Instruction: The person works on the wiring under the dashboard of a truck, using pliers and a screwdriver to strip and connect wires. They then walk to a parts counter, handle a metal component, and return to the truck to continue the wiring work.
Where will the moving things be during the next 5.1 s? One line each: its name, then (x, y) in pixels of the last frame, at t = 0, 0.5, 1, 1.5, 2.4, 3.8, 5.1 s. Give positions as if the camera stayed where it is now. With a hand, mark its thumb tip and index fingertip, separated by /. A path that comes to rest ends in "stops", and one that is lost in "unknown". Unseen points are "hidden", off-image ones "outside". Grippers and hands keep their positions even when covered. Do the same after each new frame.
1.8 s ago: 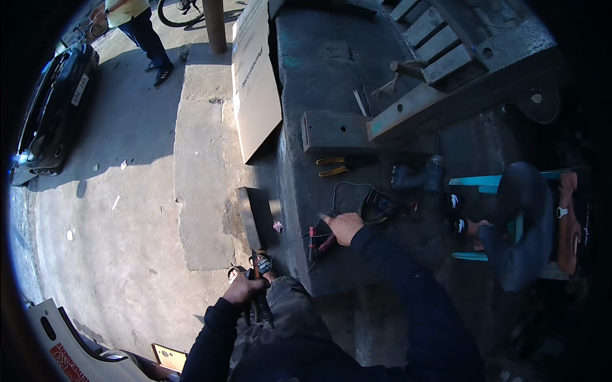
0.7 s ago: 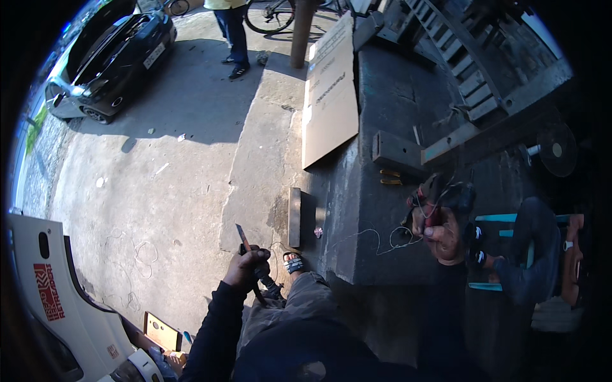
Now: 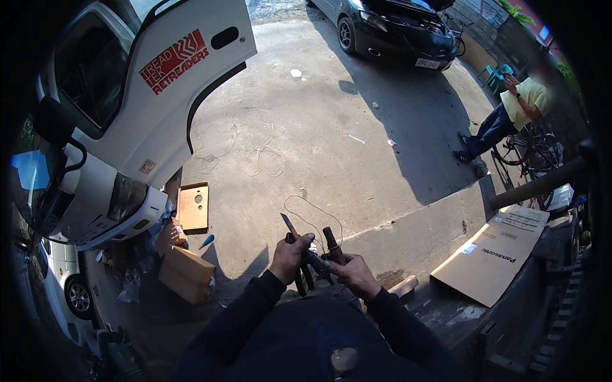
red test light with wire and clamp: (335, 252) (326, 104) (335, 51) (298, 18) (170, 46) (102, 96) (103, 95)
dark-handled pliers: (302, 272) (277, 132) (294, 60) (272, 39) (187, 64) (102, 103) (102, 103)
orange utility knife: (291, 228) (312, 94) (327, 47) (289, 22) (161, 58) hidden (96, 105)
left hand: (311, 234)/(309, 244) (258, 112)/(270, 121) (291, 48)/(292, 49) (259, 36)/(263, 35) (175, 69)/(178, 67) (96, 110)/(96, 112) (99, 113)/(94, 116)
right hand: (324, 261)/(325, 265) (323, 108)/(324, 117) (332, 52)/(335, 59) (298, 20)/(302, 23) (172, 48)/(177, 50) (106, 95)/(105, 97) (106, 81)/(106, 80)

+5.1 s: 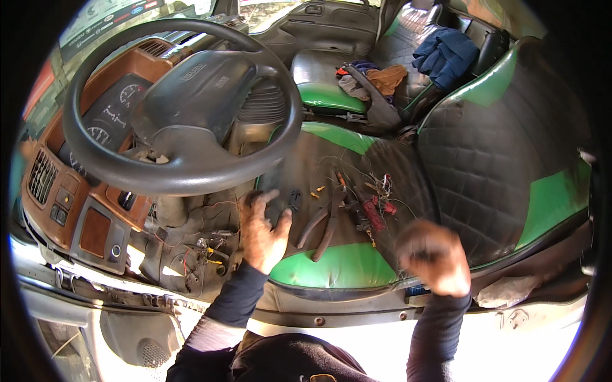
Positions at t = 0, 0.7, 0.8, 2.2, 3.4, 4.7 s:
left hand: (284, 215)/(272, 194) (184, 329)/(181, 320) (179, 330)/(177, 322) (201, 365)/(204, 354) unknown
right hand: (402, 265)/(405, 261) outside outside (237, 343)/(229, 337) unknown

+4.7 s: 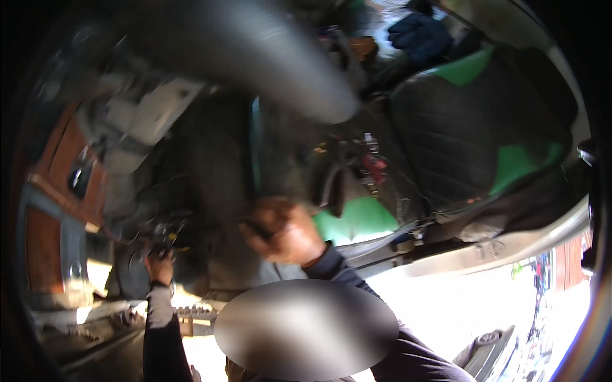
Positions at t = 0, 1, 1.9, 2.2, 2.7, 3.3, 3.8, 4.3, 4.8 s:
orange utility knife: hidden hidden (156, 221) (157, 216) (149, 203) (142, 187) (122, 215) (102, 187) hidden
thin red and white wiring: (91, 333) (91, 333) (91, 333) (91, 333) (91, 333) (139, 276) (138, 270) (133, 269) (128, 273)
left hand: (171, 249)/(169, 245) (186, 314)/(186, 312) (154, 276)/(153, 270) (138, 251)/(136, 244) (136, 241)/(135, 234) (105, 197)/(93, 190) (95, 192)/(90, 184) (96, 185)/(95, 179) (101, 187)/(100, 184)
right hand: (251, 230)/(251, 221) (355, 159)/(357, 152) (171, 220)/(164, 215) (169, 213)/(170, 207) (167, 203)/(160, 193) (154, 188)/(155, 176) (137, 212)/(137, 201) (110, 190)/(113, 179) (107, 190)/(111, 180)

